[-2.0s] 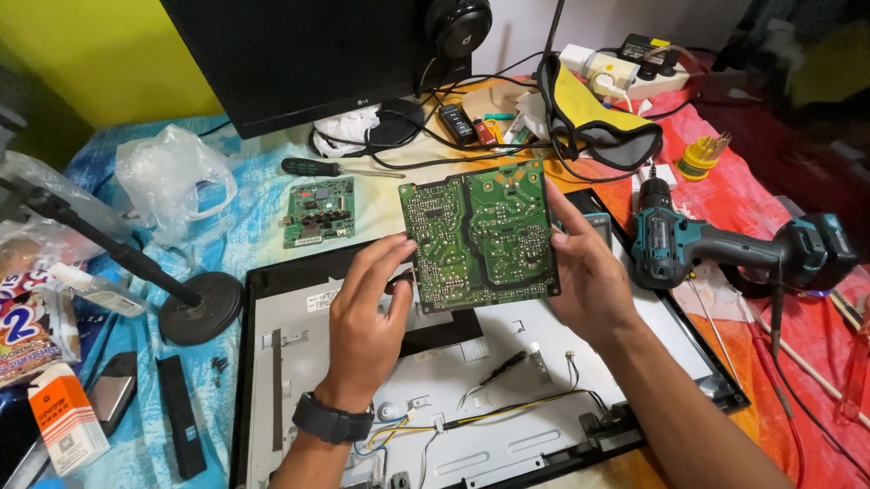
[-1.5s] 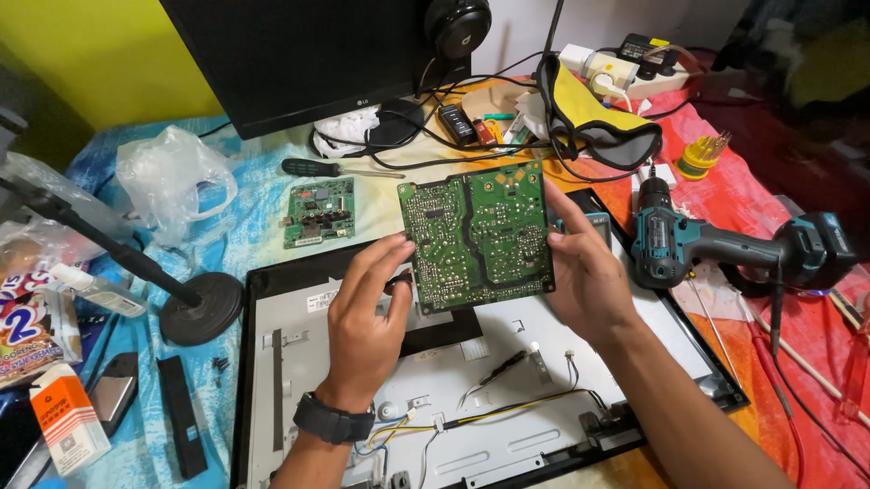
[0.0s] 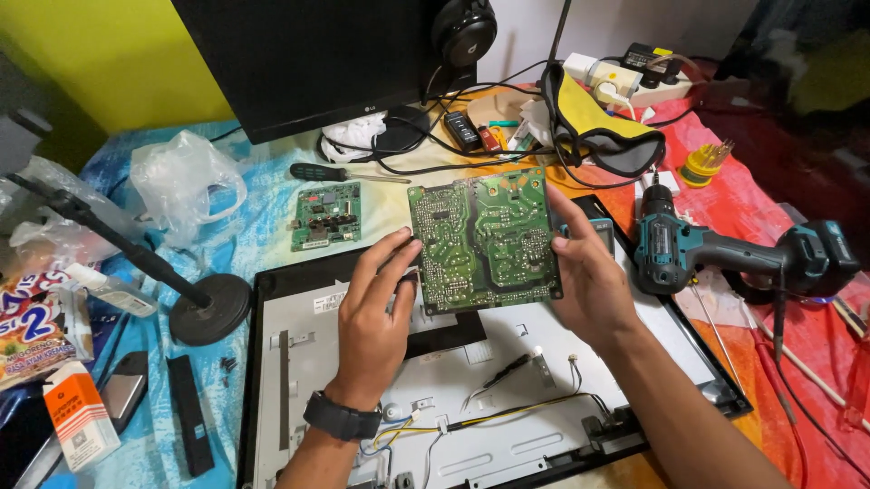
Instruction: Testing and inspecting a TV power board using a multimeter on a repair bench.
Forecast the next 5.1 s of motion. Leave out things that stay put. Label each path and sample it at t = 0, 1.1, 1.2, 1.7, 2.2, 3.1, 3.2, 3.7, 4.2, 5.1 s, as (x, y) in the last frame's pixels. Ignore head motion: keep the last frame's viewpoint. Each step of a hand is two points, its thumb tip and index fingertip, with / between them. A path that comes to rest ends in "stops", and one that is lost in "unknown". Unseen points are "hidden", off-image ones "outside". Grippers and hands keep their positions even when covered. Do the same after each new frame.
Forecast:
TV power board with attached black cable: (485, 240) (467, 257) (468, 255) (473, 250) (494, 231) (485, 234) stops
left hand: (406, 277)/(418, 241) (415, 282)/(396, 250) (422, 294)/(396, 247) (435, 308)/(400, 245) (400, 273)/(393, 236) (448, 293)/(444, 301) (451, 292)/(445, 301) (443, 287)/(435, 303) (450, 295)/(441, 303) (435, 292)/(440, 278)
right hand: (556, 248)/(545, 186) (503, 259)/(494, 227) (506, 253)/(499, 221) (502, 260)/(501, 216) (523, 234)/(531, 206) (522, 244)/(525, 199) (520, 243)/(523, 199) (518, 247)/(520, 200) (521, 244)/(523, 201) (522, 240)/(521, 204)

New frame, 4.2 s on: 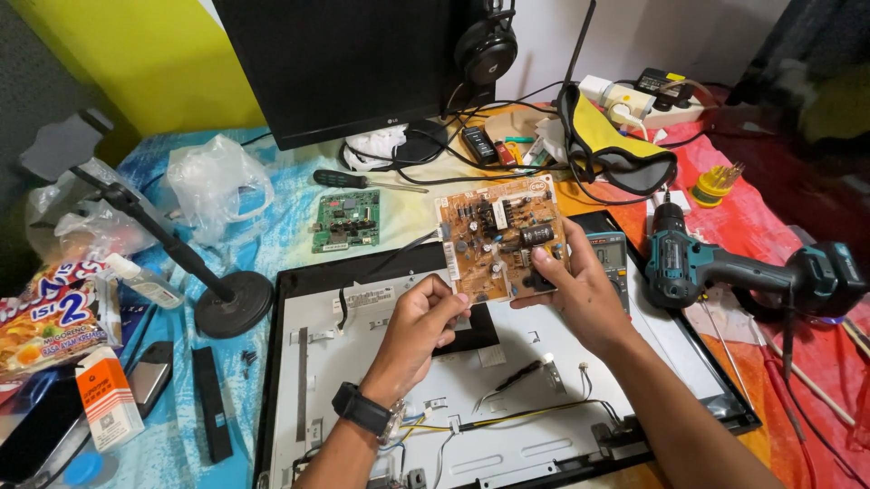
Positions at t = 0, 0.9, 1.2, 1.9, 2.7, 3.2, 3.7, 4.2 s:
left hand: (467, 298)/(459, 306) (454, 294)/(458, 282) (459, 295)/(458, 286) (451, 292)/(456, 293) (458, 303)/(461, 293) (455, 301)/(467, 287) stops

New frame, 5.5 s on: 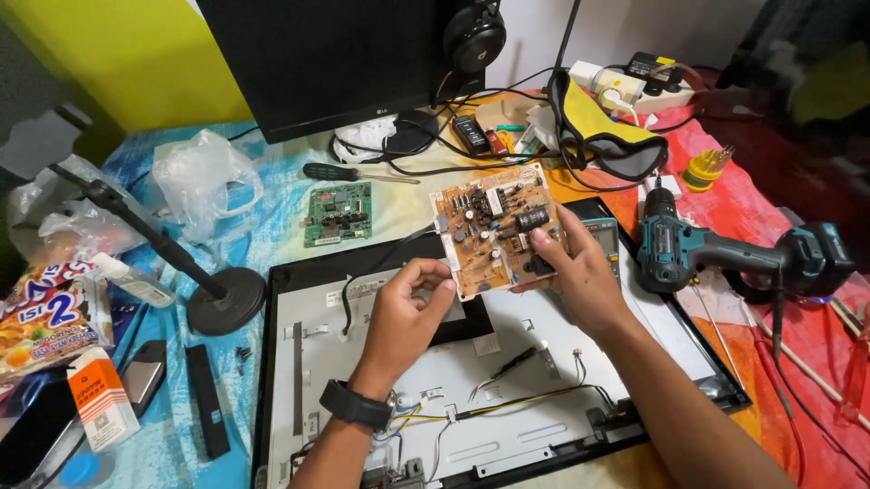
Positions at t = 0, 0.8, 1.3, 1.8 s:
TV power board with attached black cable: (499, 231) (481, 238) (484, 255) (468, 303)
left hand: (448, 282)/(448, 275) (438, 282)/(431, 283) (412, 274)/(425, 273) (403, 297)/(415, 282)
right hand: (536, 233)/(536, 197) (511, 252)/(522, 216) (526, 254)/(525, 244) (488, 291)/(493, 285)

